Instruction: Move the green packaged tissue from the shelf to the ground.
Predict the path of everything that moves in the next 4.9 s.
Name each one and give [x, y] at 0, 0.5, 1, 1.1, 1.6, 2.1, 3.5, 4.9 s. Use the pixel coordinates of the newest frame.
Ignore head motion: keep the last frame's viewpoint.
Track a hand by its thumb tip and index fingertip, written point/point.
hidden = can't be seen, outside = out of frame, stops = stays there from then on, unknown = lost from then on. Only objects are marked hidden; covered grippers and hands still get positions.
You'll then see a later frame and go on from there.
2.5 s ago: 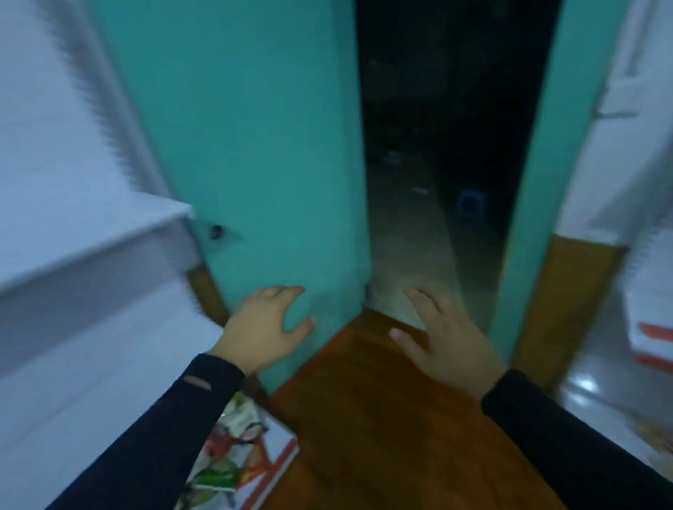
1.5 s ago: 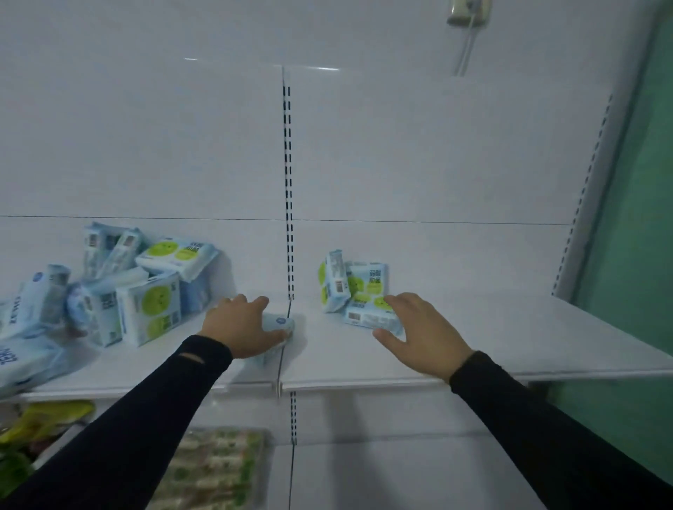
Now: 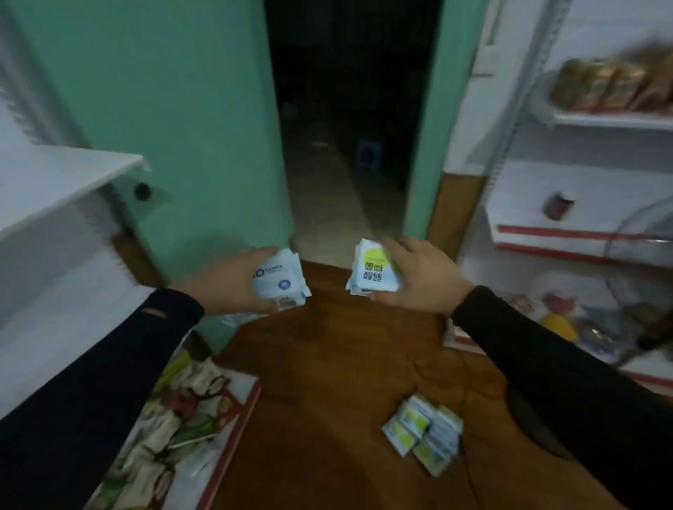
blue ZERO tissue pack: [279, 280] [443, 327] [424, 409] [426, 412] [417, 411] stops
green smiley tissue pack: [373, 268] [503, 333] [449, 415] [444, 417] [446, 423] stops
left hand: [290, 310]/[289, 259] [454, 338]/[449, 301] [418, 409]/[429, 389] [420, 414]/[430, 394] [421, 357]/[415, 346] [368, 234]/[344, 221] outside outside
right hand: [367, 293]/[379, 236] [498, 341]/[512, 321] [445, 423]/[458, 405] [439, 424]/[453, 406] [448, 369]/[457, 359] [414, 233]/[418, 207] outside outside

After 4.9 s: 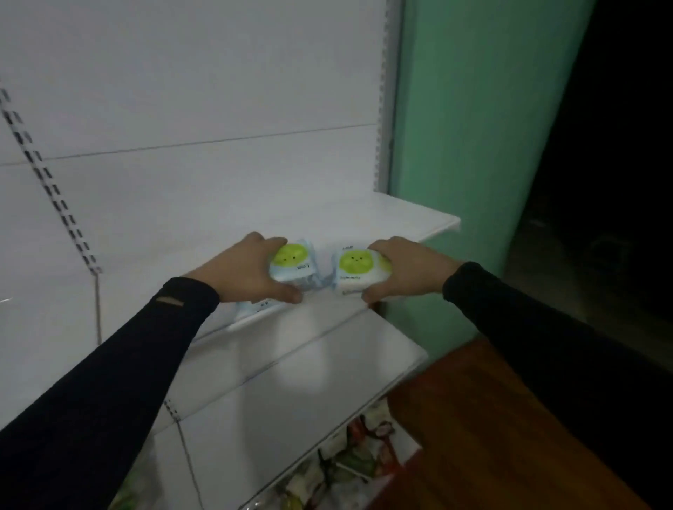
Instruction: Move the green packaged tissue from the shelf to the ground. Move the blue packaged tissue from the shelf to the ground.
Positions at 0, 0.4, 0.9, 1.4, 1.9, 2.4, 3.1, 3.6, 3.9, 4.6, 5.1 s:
green smiley tissue pack: [294, 263] [563, 350] outside outside outside outside stops
green smiley tissue pack: [361, 268] outside outside outside outside outside stops
left hand: [306, 302]/[293, 252] [596, 407]/[562, 322] outside outside outside outside outside outside/[570, 313] unknown
right hand: [362, 299]/[366, 262] outside outside outside outside outside outside outside [505, 459]/[439, 299] outside outside

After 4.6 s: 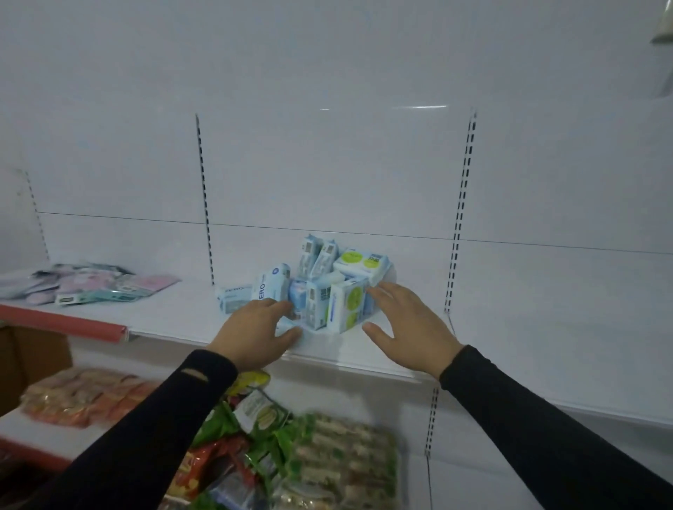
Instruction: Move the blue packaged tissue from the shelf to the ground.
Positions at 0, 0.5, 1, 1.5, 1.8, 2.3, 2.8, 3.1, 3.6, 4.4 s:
blue ZERO tissue pack: [319, 301] [330, 293] [354, 312] [389, 319] [546, 346] hidden hidden hidden hidden hidden
blue ZERO tissue pack with green smileys: [347, 304] [345, 311] [380, 330] [456, 329] [668, 389] hidden hidden hidden hidden hidden
left hand: [302, 324]/[296, 300] [331, 294]/[321, 272] [330, 326]/[350, 299] [380, 334]/[382, 306] [541, 381]/[541, 332] unknown
right hand: [364, 322]/[369, 284] [352, 308]/[348, 288] [385, 340]/[390, 319] [452, 351]/[469, 329] [666, 436]/outside unknown

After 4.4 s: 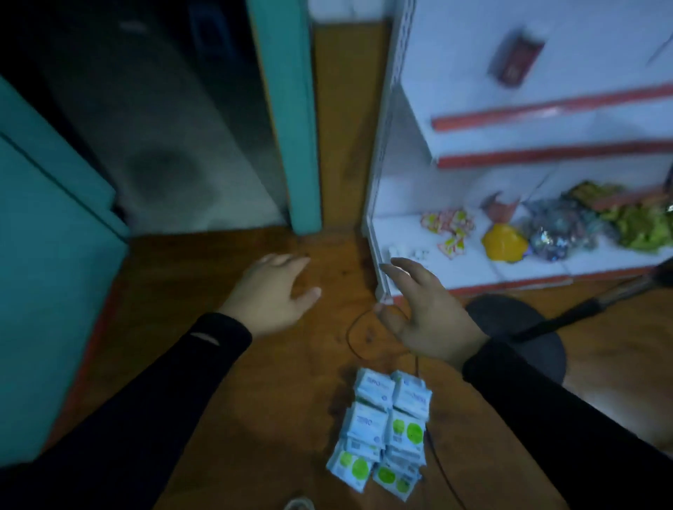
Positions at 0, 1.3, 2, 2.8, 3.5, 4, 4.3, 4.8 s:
blue ZERO tissue pack: hidden hidden hidden hidden hidden hidden outside [370, 412]
green smiley tissue pack: hidden hidden hidden hidden hidden hidden outside [430, 424]

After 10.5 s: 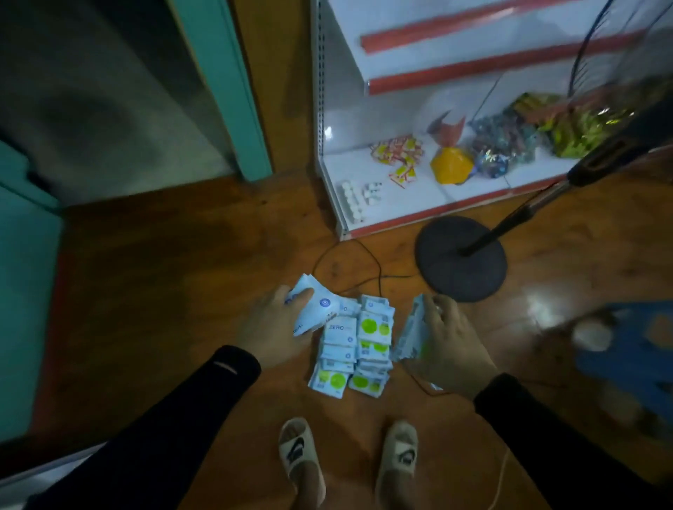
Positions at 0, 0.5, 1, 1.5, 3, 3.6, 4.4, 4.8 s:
blue ZERO tissue pack: [316, 304] [350, 312] [343, 319] stops
green smiley tissue pack: [411, 329] [370, 318] [376, 326] stops
left hand: [318, 326]/[312, 282] [357, 327]/[347, 306] [332, 293]/[324, 279] unknown
right hand: [396, 359]/[426, 296] [364, 333]/[377, 299] [360, 303]/[368, 279] [33, 154]/[76, 3] unknown

